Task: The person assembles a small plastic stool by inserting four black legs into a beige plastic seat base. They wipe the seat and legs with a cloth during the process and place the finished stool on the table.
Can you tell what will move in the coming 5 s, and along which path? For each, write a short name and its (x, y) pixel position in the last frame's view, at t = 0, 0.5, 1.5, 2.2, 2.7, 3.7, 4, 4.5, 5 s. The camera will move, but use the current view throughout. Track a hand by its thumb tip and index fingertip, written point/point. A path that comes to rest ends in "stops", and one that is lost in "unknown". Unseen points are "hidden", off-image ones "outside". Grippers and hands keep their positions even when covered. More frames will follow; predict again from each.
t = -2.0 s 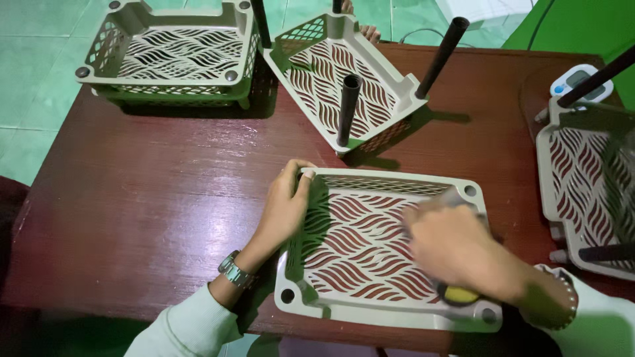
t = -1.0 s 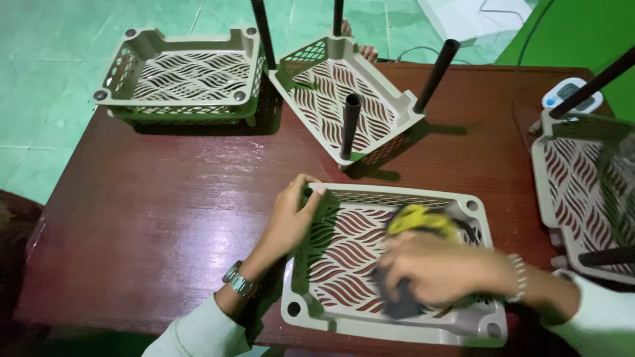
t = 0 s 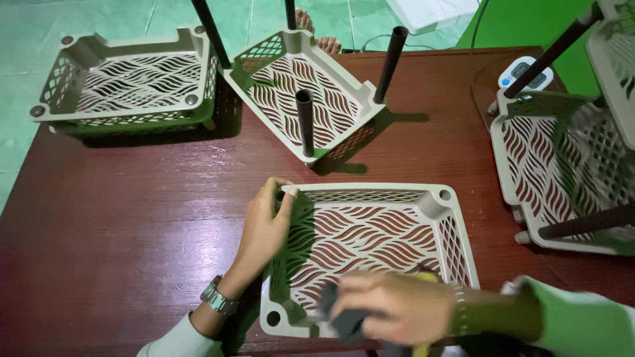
beige plastic tray: (367, 258) (370, 257) (368, 239) (377, 248) (388, 241) (453, 216) (410, 150) outside (327, 18)
beige tray with four black legs: (303, 97) (303, 97) (303, 97) (303, 97) (303, 97) (303, 97) (303, 97) (279, 90) (327, 160)
gray and yellow cloth: (372, 312) (363, 265) (449, 211) (413, 184) (460, 164) (475, 185) stops
left hand: (293, 189)/(288, 187) (293, 188)/(289, 186) (352, 321)/(366, 320) (324, 272)/(311, 205) (353, 313)/(344, 236) (371, 348)/(351, 207) (292, 304)/(347, 195) (309, 93)/(309, 78) (271, 179)/(293, 184)
right hand: (363, 329)/(337, 324) (332, 301)/(296, 279) (452, 207)/(436, 170) (397, 201)/(382, 173) (439, 179)/(430, 152) (627, 146)/(563, 109) (404, 235)/(410, 194) (434, 111)/(421, 71) (461, 92)/(396, 34)

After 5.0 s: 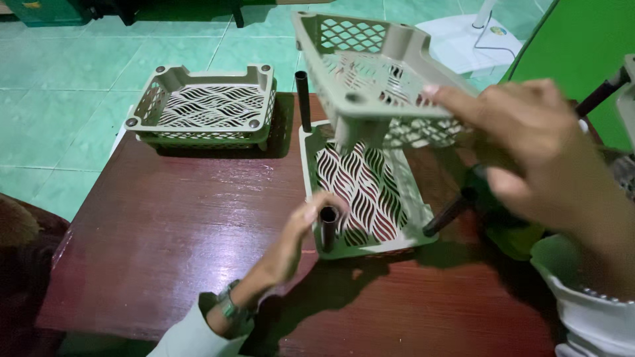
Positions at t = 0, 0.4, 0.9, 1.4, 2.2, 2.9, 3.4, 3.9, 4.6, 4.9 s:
beige plastic tray: (382, 79) (424, 50) (421, 66) (375, 97) (380, 127) (380, 131) (382, 133) (374, 131) (388, 123) (363, 171)
beige tray with four black legs: (365, 193) (369, 195) (373, 190) (370, 204) (369, 222) (371, 226) (375, 230) (380, 221) (379, 216) (348, 265)
left hand: (314, 205)/(331, 212) (314, 107)/(296, 77) (312, 102)/(304, 85) (308, 99)/(293, 70) (319, 99)/(284, 47) (311, 106)/(288, 51) (311, 103)/(287, 56) (291, 101)/(285, 43) (336, 211)/(300, 150) (289, 262)/(283, 222)
right hand: (495, 146)/(440, 96) (524, 90)/(475, 8) (531, 104)/(474, 28) (487, 154)/(404, 106) (451, 218)/(403, 178) (464, 219)/(413, 183) (466, 215)/(415, 183) (445, 211)/(423, 155) (435, 219)/(475, 171) (423, 299)/(447, 262)

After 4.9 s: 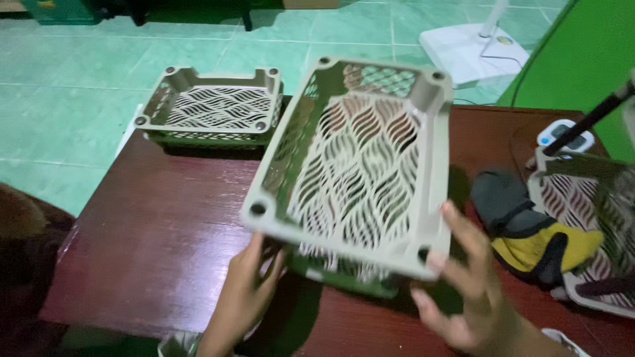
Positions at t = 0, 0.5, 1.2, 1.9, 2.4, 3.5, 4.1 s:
beige plastic tray: (357, 169) (101, 250) (46, 162) stops
beige tray with four black legs: (342, 260) (191, 299) (120, 220) stops
beige tray with capped corners: (213, 103) (213, 103) (281, 167) (365, 179) (372, 190) (375, 206) (372, 204)
beige tray holding black rods: (208, 139) (208, 139) (274, 202) (366, 224) (372, 239) (374, 226) (371, 225)
left hand: (284, 257)/(279, 217) (76, 304)/(52, 301) (11, 275)/outside (294, 233)/(280, 203) (297, 241)/(286, 238) (309, 154)/(286, 154) (311, 269)/(265, 180)
right hand: (414, 291)/(435, 254) (256, 214)/(235, 172) (349, 242)/(328, 215) (451, 230)/(458, 203) (469, 233)/(471, 211) (421, 159)/(440, 149) (424, 159)/(442, 150)

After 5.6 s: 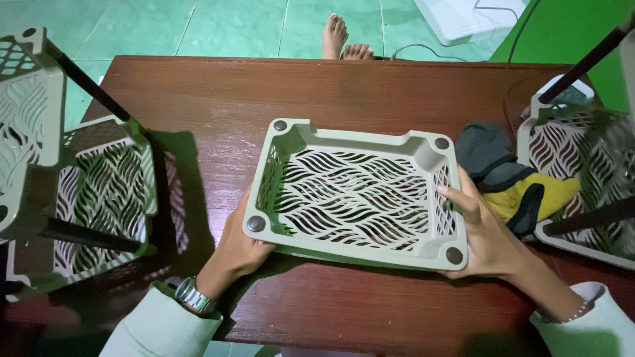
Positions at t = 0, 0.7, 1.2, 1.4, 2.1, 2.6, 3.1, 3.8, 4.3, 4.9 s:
gray and yellow cloth: (511, 178) (511, 178) (511, 178) (511, 178) (523, 209) (416, 166) (468, 229) (382, 229) (368, 245) (411, 210)
beige tray with capped corners: (357, 194) (366, 164) (344, 74) (341, 86) (346, 89) (346, 87) (421, 156) (407, 205) (408, 207) (415, 228)
beige tray holding black rods: (355, 248) (355, 248) (357, 202) (357, 203) (294, 194) (271, 194) (251, 150) (246, 152) stops
left hand: (281, 226)/(273, 178) (273, 214)/(256, 172) (316, 197)/(318, 172) (340, 202)/(324, 159) (293, 220)/(283, 180) (323, 246)/(359, 210) (275, 221)/(290, 181) (331, 242)/(357, 180) (339, 229)/(340, 175) (336, 220)/(346, 179)
right hand: (434, 275)/(445, 190) (489, 233)/(488, 157) (392, 103)/(417, 74) (404, 120)/(408, 95) (523, 225)/(534, 198) (414, 152)/(409, 136) (462, 211)/(446, 198) (389, 242)/(395, 209) (376, 274)/(355, 234) (403, 264)/(376, 245)

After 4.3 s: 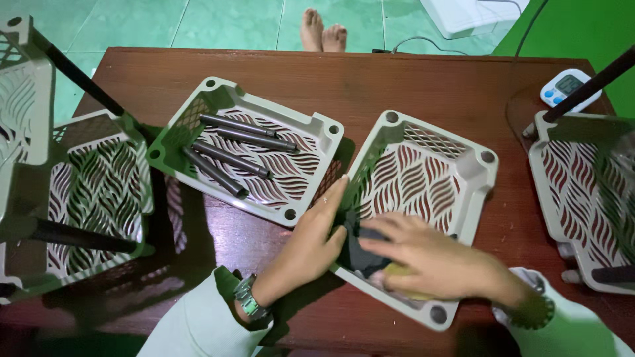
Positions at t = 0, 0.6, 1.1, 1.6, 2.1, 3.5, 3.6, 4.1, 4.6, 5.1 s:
gray and yellow cloth: (375, 253) (419, 218) (408, 208) (433, 199) (426, 162) (405, 260) (443, 219) (411, 256) (415, 219) (478, 251)
beige tray with capped corners: (412, 210) (418, 232) (418, 230) (417, 236) (412, 227) (422, 228) (423, 230) (417, 218) stops
left hand: (341, 231)/(343, 177) (338, 223)/(349, 181) (337, 221)/(348, 181) (342, 220)/(350, 185) (340, 224)/(346, 184) (334, 241)/(349, 184) (335, 242)/(352, 185) (334, 236)/(345, 181) (342, 213)/(346, 181) (334, 234)/(348, 178)
right hand: (378, 278)/(358, 236) (405, 267)/(377, 248) (390, 243)/(376, 212) (397, 188)/(404, 171) (420, 172)/(410, 147) (416, 285)/(389, 276) (457, 231)/(437, 228) (402, 287)/(365, 272) (373, 222)/(362, 202) (470, 246)/(461, 249)

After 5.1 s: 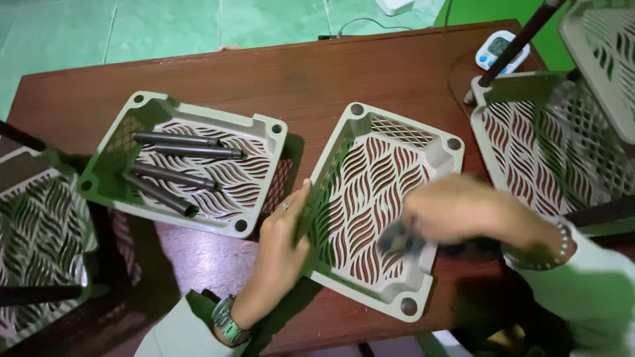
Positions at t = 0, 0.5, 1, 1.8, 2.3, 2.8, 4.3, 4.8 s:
gray and yellow cloth: (422, 238) (384, 268) (422, 145) (414, 189) (423, 212) (404, 203) (431, 133) (375, 247)
beige tray with capped corners: (379, 206) (385, 211) (383, 218) (391, 223) (384, 218) (384, 217) (362, 199) (362, 163)
left hand: (298, 236)/(301, 178) (302, 237)/(311, 176) (301, 241)/(313, 181) (310, 245)/(313, 182) (310, 244)/(309, 182) (313, 242)/(309, 183) (282, 187)/(312, 168) (255, 169)/(291, 157)
right hand: (433, 223)/(427, 227) (405, 288)/(381, 285) (377, 136)/(368, 121) (391, 163)/(376, 154) (418, 181)/(384, 176) (398, 213)/(379, 174) (445, 108)/(432, 90) (362, 273)/(363, 284)

